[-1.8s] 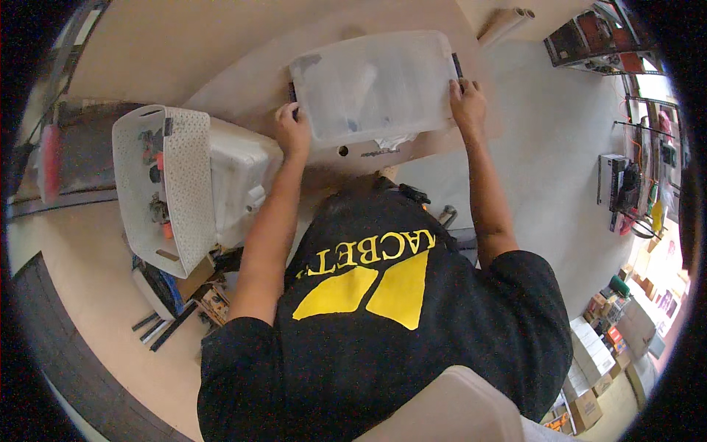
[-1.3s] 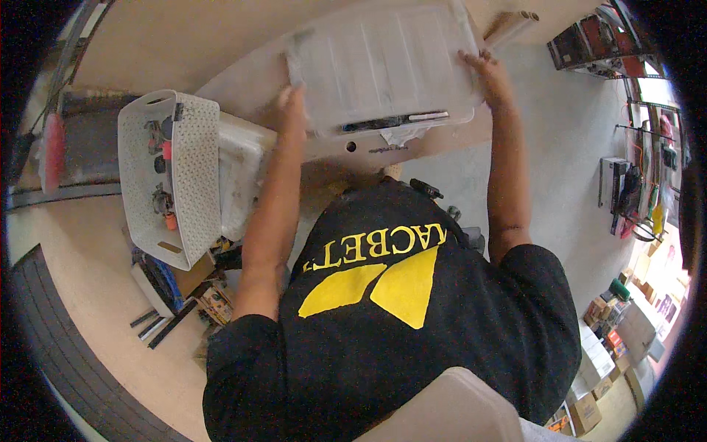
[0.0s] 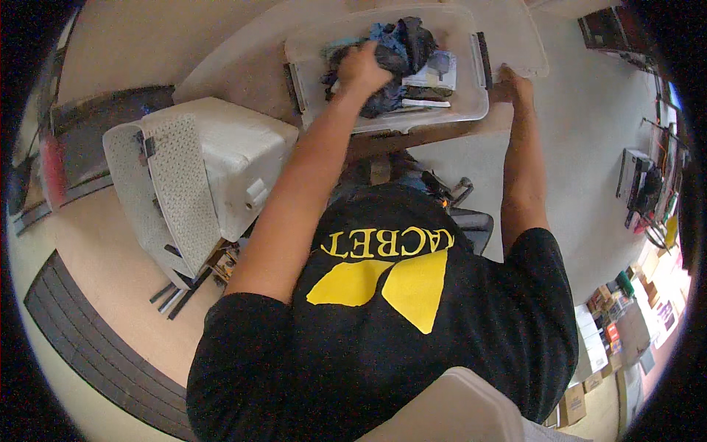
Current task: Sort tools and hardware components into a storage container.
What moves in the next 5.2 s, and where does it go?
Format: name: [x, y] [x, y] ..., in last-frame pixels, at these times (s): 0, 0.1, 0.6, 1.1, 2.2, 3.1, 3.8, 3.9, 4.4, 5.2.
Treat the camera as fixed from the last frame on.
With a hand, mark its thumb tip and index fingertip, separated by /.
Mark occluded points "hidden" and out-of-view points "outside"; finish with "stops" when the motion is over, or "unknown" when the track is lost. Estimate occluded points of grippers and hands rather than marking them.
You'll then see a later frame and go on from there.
clear plastic bin lid: [510, 39] [521, 44] [520, 56] [503, 38] stops
black plastic bag with white label: [381, 69] [379, 67] [285, 101] [279, 141] [303, 72] [296, 56] [341, 80] [338, 77] [356, 76] [365, 73]
left hand: [391, 81]/[371, 47] [380, 69]/[363, 41] [268, 110]/[257, 93] [255, 156]/[259, 117] [168, 120]/[190, 63] [295, 76]/[283, 58] [324, 67]/[306, 38] [338, 70]/[322, 45] [365, 63]/[352, 43] [368, 59]/[358, 53]
right hand: [500, 69]/[503, 74] [510, 74]/[516, 85] [524, 80]/[539, 82] [313, 121]/[302, 53] [336, 52]/[321, 51] [306, 91]/[291, 68] [335, 89]/[343, 86] [334, 90]/[340, 85] [337, 97]/[342, 85] [349, 93]/[351, 77]

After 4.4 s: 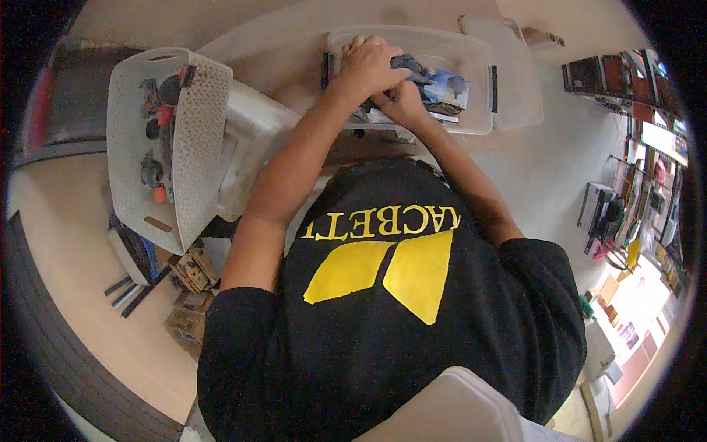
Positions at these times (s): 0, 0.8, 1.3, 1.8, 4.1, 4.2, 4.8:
black plastic bag with white label: [392, 77] [400, 78] [382, 52] [345, 50] [297, 81] [296, 82] [300, 72]
bunch of blue rags: hidden hidden [373, 96] [370, 86] [385, 105] [384, 105] [447, 64]
left hand: [406, 68]/[396, 48] [408, 65]/[396, 59] [383, 6]/[382, 11] outside [282, 69]/[265, 68] [281, 72]/[266, 71] [273, 51]/[273, 54]
right hand: [370, 93]/[374, 84] [381, 92]/[384, 78] [363, 80]/[364, 80] [398, 108]/[378, 76] [397, 108]/[396, 86] [397, 108]/[396, 86] [449, 57]/[438, 51]

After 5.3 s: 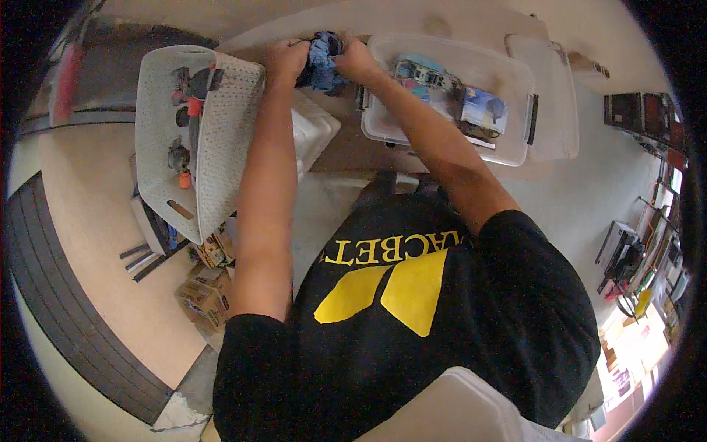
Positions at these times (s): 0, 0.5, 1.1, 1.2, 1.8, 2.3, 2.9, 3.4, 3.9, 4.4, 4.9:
black plastic bag with white label: [315, 64] [314, 69] [313, 78] [313, 79] [313, 71] [285, 74] [295, 76] [305, 73] [321, 78] stops
bunch of blue rags: [325, 61] [304, 60] hidden hidden hidden hidden hidden hidden hidden hidden hidden
ratchet strap with blue webbing: [426, 75] [426, 75] [426, 75] [426, 75] [426, 75] [407, 69] [416, 76] [461, 79] [456, 79] [333, 133] [342, 149]
small blue and white cardboard box: [483, 112] [483, 112] [483, 112] [483, 112] [483, 112] [483, 112] [483, 112] [483, 112] [483, 112] [483, 112] [481, 94]
left hand: [300, 47]/[297, 48] [286, 48]/[284, 47] [284, 45]/[282, 46] [284, 49]/[283, 50] [307, 48]/[315, 43] [321, 74]/[306, 59] [298, 58]/[288, 52] [290, 77]/[275, 82] [385, 77]/[354, 56] [307, 122]/[330, 114] [313, 133]/[352, 123]
right hand: [322, 57]/[325, 43] [313, 71]/[303, 52] [309, 68]/[309, 66] [304, 75]/[306, 72] [315, 100]/[310, 94] [424, 91]/[424, 63] [421, 94]/[419, 80] [472, 73]/[443, 63] [441, 105]/[442, 84] [484, 140]/[481, 128] [480, 123]/[479, 117]

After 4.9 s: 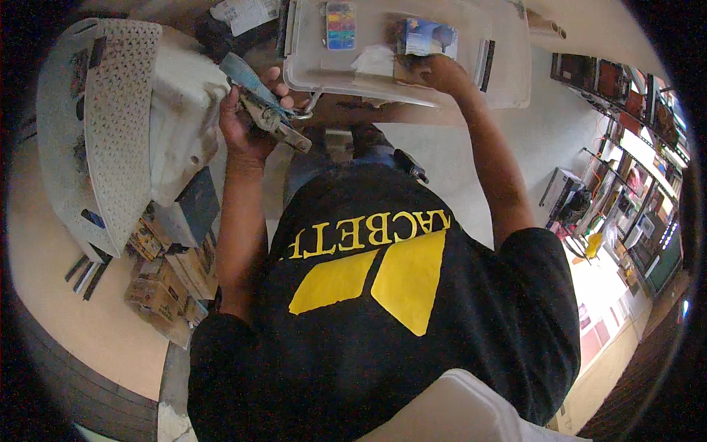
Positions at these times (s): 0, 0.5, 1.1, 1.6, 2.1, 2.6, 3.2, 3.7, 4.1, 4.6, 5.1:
ratchet strap with blue webbing: [263, 104] [272, 96] [275, 92] [277, 94] [272, 110] [279, 77] [264, 73] [252, 82] [276, 76] [275, 84] [273, 93]
small clear case of colorful fuses: [339, 25] [339, 25] [339, 25] [339, 25] [360, 21] [306, 63] [280, 106] [261, 114] [272, 123] [217, 117] [247, 90]
small blue and white cardboard box: [429, 40] [420, 24] [422, 38] [437, 38] stops
left hand: [228, 90]/[275, 72] [245, 75]/[283, 67] [257, 77]/[286, 71] [268, 78]/[285, 76] [273, 94]/[279, 94] [288, 76]/[289, 69] [280, 106]/[285, 87] [273, 115]/[274, 90] [298, 108]/[295, 87] [245, 112]/[247, 80] [226, 68]/[269, 48]
right hand: [425, 71]/[424, 64] [426, 32]/[423, 26] [439, 17]/[438, 16] [353, 42]/[376, 26] [358, 21]/[365, 22] [324, 84]/[328, 62] [325, 18]/[323, 4] [334, 43]/[340, 36] [347, 37]/[349, 31] [292, 63]/[284, 58] [349, 55]/[343, 38]

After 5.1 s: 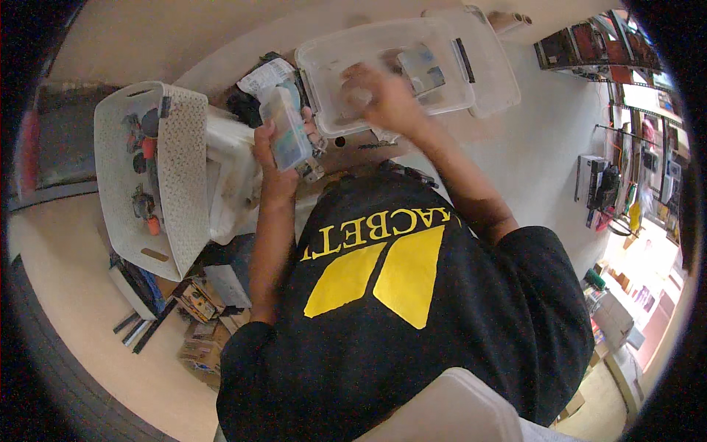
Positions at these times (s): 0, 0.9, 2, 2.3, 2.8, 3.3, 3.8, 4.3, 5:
ratchet strap with blue webbing: [304, 138] [289, 168] [284, 226] [289, 230] [310, 245] [310, 243] [313, 244] [301, 252] [306, 246]
small clear case of colorful fuses: [285, 129] [301, 207] [302, 237] [304, 241] [320, 256] [321, 252] [326, 254] [317, 266] [320, 257]
small blue and white cardboard box: [420, 70] [417, 28] [375, 5] stops
orange-handled screwdrivers: [167, 161] [167, 161] [167, 161] [167, 161] [169, 168] [175, 164] [110, 171] [387, 63] [350, 68]
left hand: [265, 122]/[294, 105] [293, 201]/[294, 186] [295, 222]/[298, 221] [306, 228]/[303, 219] [315, 241]/[319, 240] [311, 238]/[315, 235] [318, 240]/[322, 238] [306, 252]/[312, 250] [311, 241]/[317, 240]
right hand: [354, 100]/[346, 87] [427, 6]/[426, 6] [362, 20]/[362, 12] [187, 29]/[186, 17] [175, 143]/[162, 153] [190, 145]/[172, 156] [122, 99]/[110, 114] [413, 68]/[411, 64] outside

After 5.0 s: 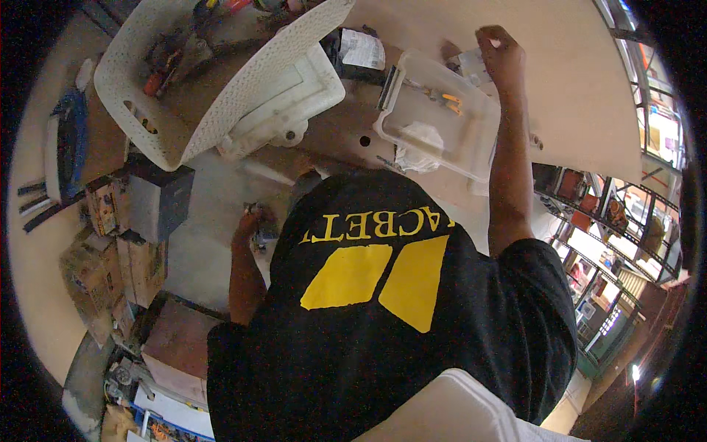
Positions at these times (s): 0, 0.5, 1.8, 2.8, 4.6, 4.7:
ratchet strap with blue webbing: [254, 212] [241, 221] [263, 207] [249, 213] [241, 199] [236, 207]
small clear case of colorful fuses: [265, 230] [252, 242] [277, 225] [263, 230] [249, 223] [246, 231]
silver metal pliers-type tool: [217, 56] [217, 56] [217, 56] [188, 9] [424, 120] [414, 119]
left hand: [264, 210]/[267, 212] [250, 218]/[253, 218] [274, 208]/[274, 210] [256, 212]/[259, 215] [246, 210]/[247, 209] [243, 212]/[243, 213]
right hand: [483, 35]/[483, 35] [437, 106]/[433, 93] outside [232, 0]/outside [432, 133]/[436, 112] [429, 133]/[430, 111]

